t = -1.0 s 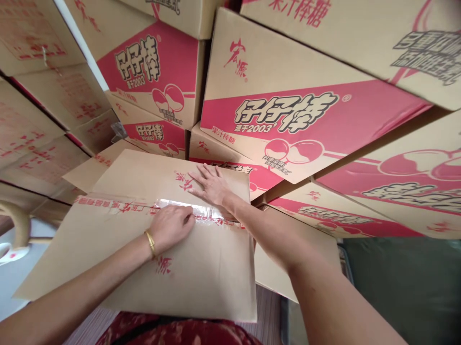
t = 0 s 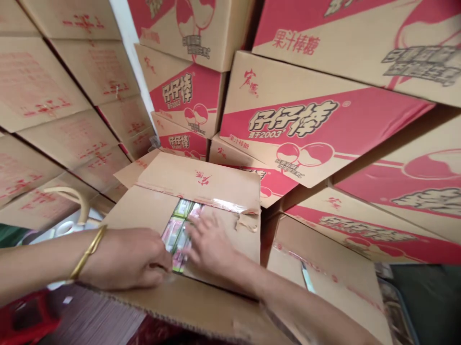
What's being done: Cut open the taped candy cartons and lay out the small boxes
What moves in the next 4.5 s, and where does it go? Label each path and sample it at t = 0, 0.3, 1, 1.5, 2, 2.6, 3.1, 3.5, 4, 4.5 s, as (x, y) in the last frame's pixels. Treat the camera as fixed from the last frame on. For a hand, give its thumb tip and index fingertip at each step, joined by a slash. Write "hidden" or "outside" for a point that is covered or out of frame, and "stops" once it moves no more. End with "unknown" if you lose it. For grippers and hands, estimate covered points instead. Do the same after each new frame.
brown cardboard candy carton with red print: (184, 230) (189, 216) (192, 211) (191, 212) (196, 209) (193, 210) (192, 209) (191, 208) (189, 213) (189, 211)
left hand: (160, 265)/(157, 272) (207, 212)/(229, 201) (209, 193)/(222, 190) stops
right hand: (185, 247)/(186, 222) (198, 250)/(201, 225) (218, 233)/(227, 213) (215, 238)/(226, 215) (262, 207)/(268, 204) (256, 190)/(255, 193) (253, 193)/(253, 192) (254, 193)/(252, 192) (202, 215)/(205, 200) (203, 215)/(213, 199)

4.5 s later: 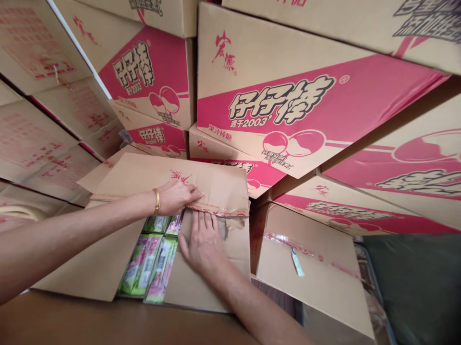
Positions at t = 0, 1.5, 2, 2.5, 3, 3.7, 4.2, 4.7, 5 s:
brown cardboard candy carton with red print: (162, 233) (178, 223) (175, 226) (172, 225) (173, 223) (161, 233) (158, 239) stops
left hand: (183, 203)/(201, 195) (193, 197)/(212, 194) (198, 201)/(214, 195) (212, 204)/(224, 200) (215, 193)/(226, 187) (113, 231)/(119, 227) (135, 231)/(133, 229) unknown
right hand: (180, 234)/(192, 211) (208, 221)/(205, 210) (237, 198)/(236, 202) (239, 195)/(242, 197) (240, 178)/(241, 178) (160, 220)/(150, 206) (154, 203)/(148, 193) (153, 201)/(153, 204) (154, 194)/(151, 196)

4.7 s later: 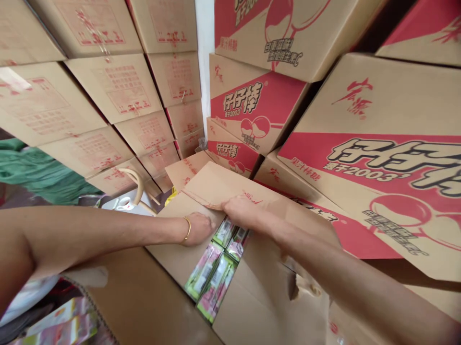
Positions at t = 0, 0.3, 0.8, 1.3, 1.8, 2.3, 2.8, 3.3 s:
brown cardboard candy carton with red print: (225, 251) (224, 254) (217, 253) (221, 249) (214, 239) (209, 235) (201, 230) (194, 222)
right hand: (230, 213)/(227, 214) (233, 207)/(227, 207) (215, 211)/(212, 205) unknown

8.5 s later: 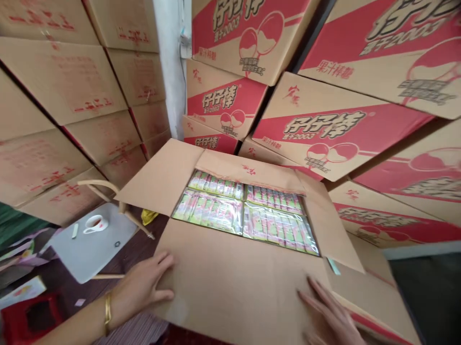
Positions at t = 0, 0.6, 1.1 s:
left hand: (167, 295)/(174, 272) (202, 240)/(196, 239) (198, 234)/(194, 239)
right hand: (302, 327)/(295, 292) (271, 265)/(287, 253) (304, 218)/(296, 220)

